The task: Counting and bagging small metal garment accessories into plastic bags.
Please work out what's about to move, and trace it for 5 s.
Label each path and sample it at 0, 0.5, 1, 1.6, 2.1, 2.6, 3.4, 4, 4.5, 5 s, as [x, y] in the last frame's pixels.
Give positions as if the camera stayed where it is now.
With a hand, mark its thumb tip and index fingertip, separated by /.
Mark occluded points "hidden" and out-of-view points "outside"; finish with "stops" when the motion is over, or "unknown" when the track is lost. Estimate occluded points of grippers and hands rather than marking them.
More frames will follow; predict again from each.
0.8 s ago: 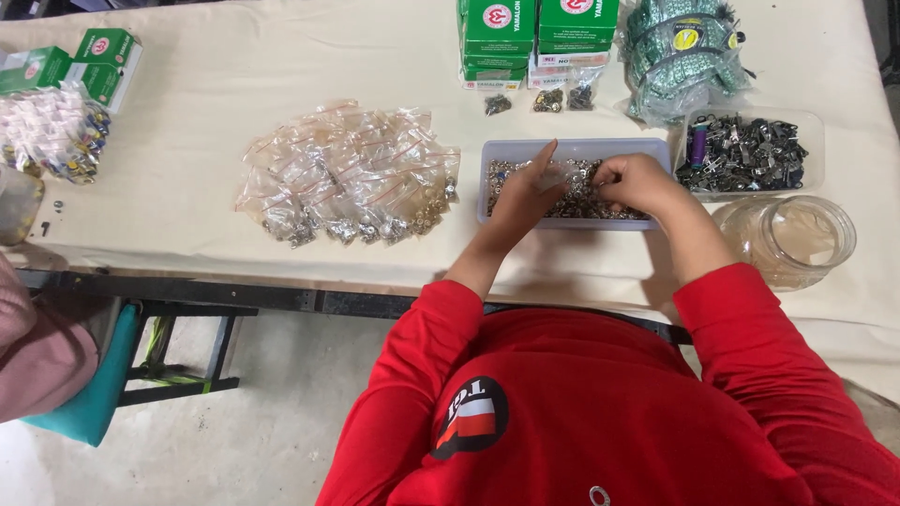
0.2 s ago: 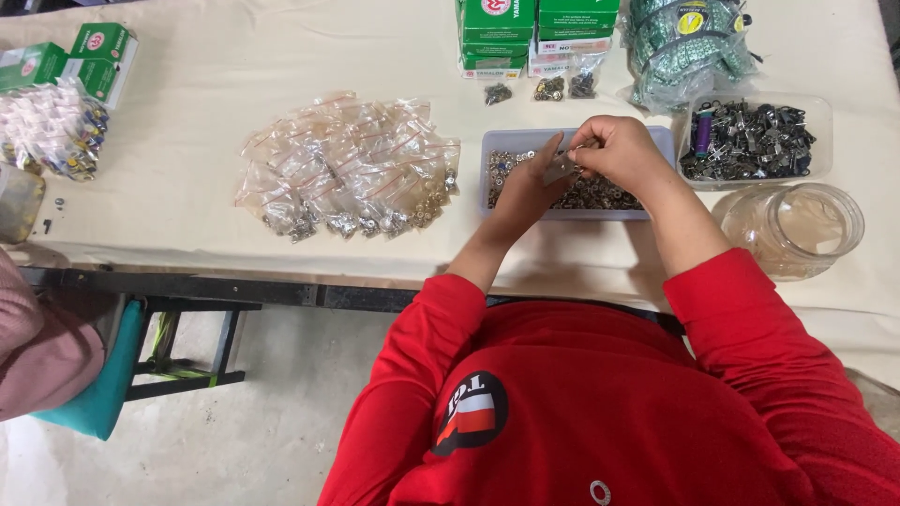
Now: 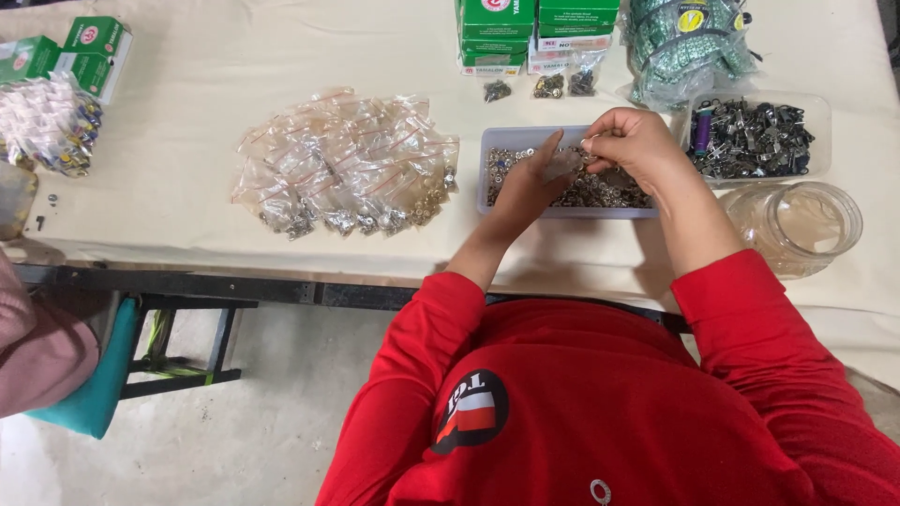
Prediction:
small clear zip bag: [562, 163] [562, 163] [562, 163] [562, 162] [539, 159] [548, 166] [563, 167] stops
left hand: [572, 177]/[563, 129] [570, 176]/[562, 129] [571, 178]/[562, 130] [575, 177]/[565, 129] [558, 165]/[540, 118] [564, 174]/[552, 127] [576, 182]/[568, 134] stops
right hand: [587, 146]/[588, 135] [584, 144]/[583, 135] [587, 143]/[583, 133] [583, 145]/[574, 138] [574, 205]/[562, 168] [594, 175]/[589, 165] [581, 157]/[575, 149] [585, 163]/[572, 158] [591, 162]/[579, 158] [592, 161]/[579, 159]

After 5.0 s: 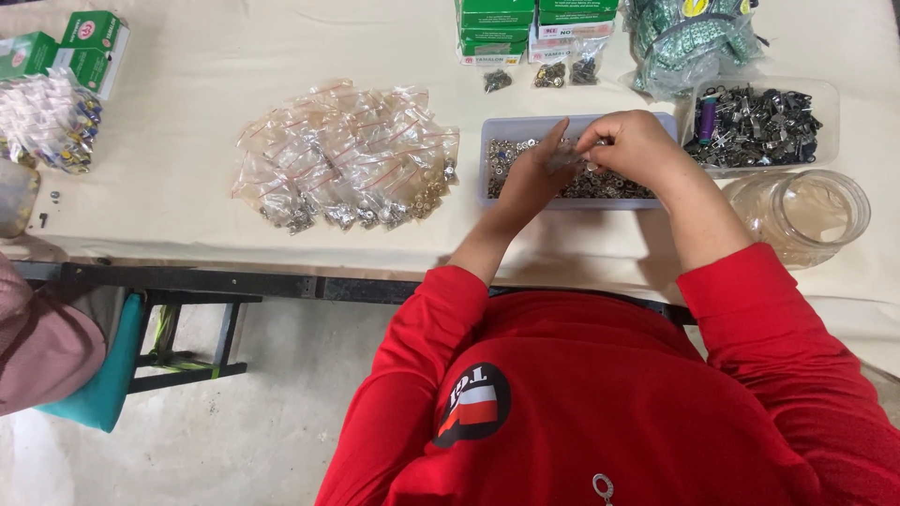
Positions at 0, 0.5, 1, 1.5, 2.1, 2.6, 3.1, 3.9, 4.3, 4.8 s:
small clear zip bag: [564, 157] [569, 152] [539, 151] [546, 155] [562, 159] [565, 156] [566, 155] [562, 152] [519, 125] [545, 156]
left hand: [576, 169]/[568, 119] [582, 169]/[570, 119] [555, 156]/[538, 106] [562, 163]/[548, 113] [574, 171]/[564, 121] [579, 169]/[569, 120] [579, 170]/[569, 119] [573, 166]/[562, 116] [534, 127]/[505, 87] [548, 164]/[576, 138]
right hand: [593, 152]/[581, 149] [589, 131]/[583, 126] [588, 175]/[585, 151] [599, 182]/[595, 174] [584, 149]/[576, 144] [591, 147]/[581, 142] [588, 142]/[578, 136] [584, 130]/[577, 126] [586, 193]/[579, 181] [594, 143]/[590, 139]

